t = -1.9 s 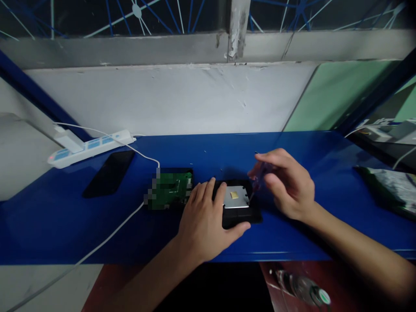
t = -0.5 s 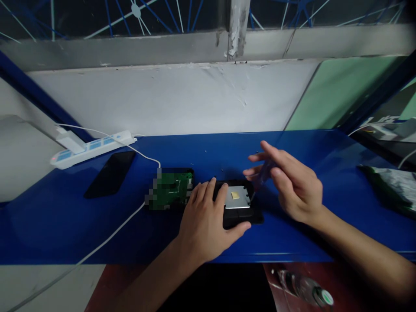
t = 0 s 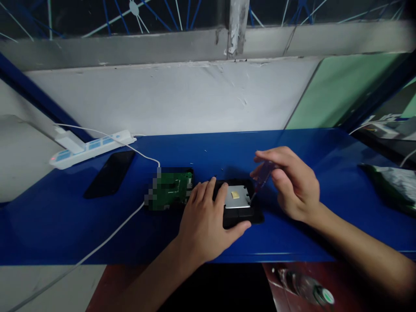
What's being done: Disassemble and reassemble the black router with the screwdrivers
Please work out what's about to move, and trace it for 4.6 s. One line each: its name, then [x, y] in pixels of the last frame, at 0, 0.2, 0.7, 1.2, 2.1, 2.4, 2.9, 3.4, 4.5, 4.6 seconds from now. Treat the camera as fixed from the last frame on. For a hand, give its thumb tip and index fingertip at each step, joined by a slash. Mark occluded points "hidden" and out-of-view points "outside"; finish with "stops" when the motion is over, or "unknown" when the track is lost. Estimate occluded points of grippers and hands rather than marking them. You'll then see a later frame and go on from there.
right hand: [271, 172]/[258, 155] [275, 171]/[259, 150] [259, 180]/[257, 157] [255, 182]/[258, 159] [264, 179]/[256, 157] [257, 181]/[259, 154] [273, 176]/[260, 149] [263, 181]/[256, 157] [256, 179]/[255, 155] [259, 177]/[257, 151]

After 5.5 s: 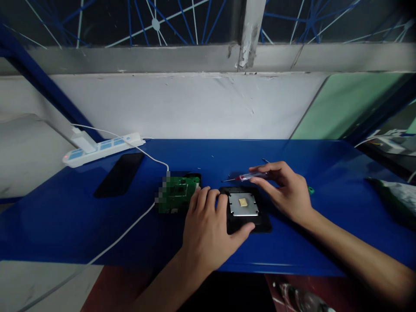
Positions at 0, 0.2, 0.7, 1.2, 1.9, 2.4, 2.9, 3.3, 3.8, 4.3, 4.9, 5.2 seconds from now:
clear purple and red screwdriver: [248, 176] [249, 176] [257, 175] [256, 180] stops
left hand: [248, 222]/[229, 203] [249, 222]/[229, 203] [246, 219]/[228, 203] [246, 219]/[229, 203] [245, 218]/[229, 204] [243, 217]/[231, 206] [242, 218]/[233, 200] [239, 214]/[234, 203] stops
right hand: [254, 181]/[260, 171] [255, 181]/[262, 170] [267, 168]/[272, 160] [263, 171]/[266, 162] [263, 172]/[265, 164] [263, 172]/[265, 164] [263, 173]/[265, 165] [263, 172]/[264, 165] [264, 171]/[266, 164] stops

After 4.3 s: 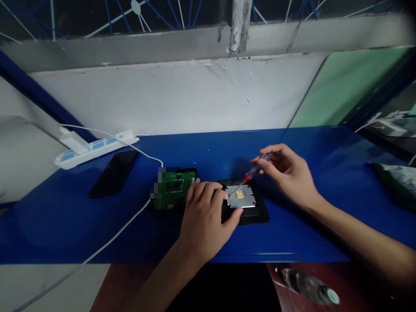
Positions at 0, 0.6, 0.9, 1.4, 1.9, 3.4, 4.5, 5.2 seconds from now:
clear purple and red screwdriver: [252, 172] [251, 174] [252, 173] [253, 174] [254, 175] [235, 173] stops
left hand: [235, 206]/[229, 202] [236, 208]/[228, 203] [236, 207]/[229, 203] [236, 207]/[229, 202] [236, 207]/[229, 202] [247, 220]/[226, 190] [249, 223]/[228, 195] [252, 231]/[229, 191]
right hand: [258, 161]/[261, 154] [259, 162]/[262, 154] [259, 163]/[263, 154] [259, 168]/[263, 156] [262, 176]/[261, 161] [229, 178]/[231, 159] [241, 172]/[230, 149] [233, 177]/[227, 156]

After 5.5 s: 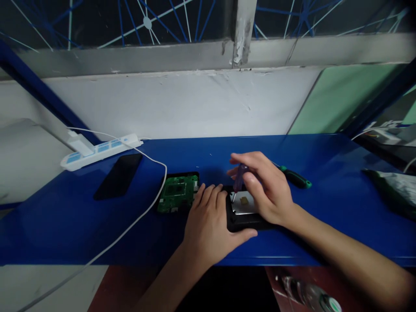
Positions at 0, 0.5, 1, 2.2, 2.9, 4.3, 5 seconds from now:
right hand: [244, 177]/[232, 157] [235, 180]/[229, 156] [237, 177]/[231, 155] [246, 175]/[233, 149] [247, 177]/[236, 146] [228, 181]/[230, 164] [240, 173]/[231, 154]

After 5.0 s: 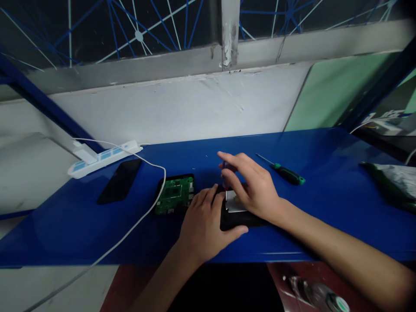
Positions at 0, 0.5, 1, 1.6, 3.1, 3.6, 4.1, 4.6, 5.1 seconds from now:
clear purple and red screwdriver: [227, 178] [222, 178] [260, 141] hidden [265, 162] stops
black router cover with metal plate: [237, 207] [236, 208] [239, 207] [240, 207] [274, 207] stops
green circuit board: [174, 195] [174, 195] [174, 195] [174, 195] [179, 200] [223, 200] stops
black router base shell: [174, 198] [174, 198] [174, 198] [174, 198] [179, 201] [224, 202] [222, 201] [224, 204] [224, 204]
left hand: [243, 226]/[227, 197] [243, 227]/[227, 196] [243, 227]/[226, 196] [243, 230]/[227, 197] [175, 221]/[180, 181] [225, 228]/[222, 177] [214, 226]/[211, 177] stops
right hand: [228, 174]/[217, 156] [222, 178]/[213, 161] [250, 142]/[252, 134] [255, 151]/[255, 148] [267, 137]/[268, 135] [250, 150]/[252, 150] [246, 224]/[242, 192] [247, 231]/[243, 196] [246, 230]/[236, 192]

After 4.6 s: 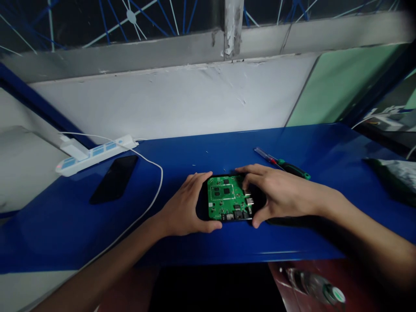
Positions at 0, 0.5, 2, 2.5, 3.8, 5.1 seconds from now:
green circuit board: [229, 198] [228, 197] [228, 179] [229, 169] [229, 168] [229, 165]
left hand: [216, 226]/[212, 174] [216, 227]/[212, 175] [215, 204]/[209, 148] [219, 191]/[212, 141] [220, 190]/[218, 147] [224, 187]/[199, 138]
right hand: [252, 229]/[246, 193] [251, 229]/[240, 190] [251, 188]/[239, 155] [245, 197]/[239, 142] [243, 191]/[241, 138] [239, 193]/[249, 130]

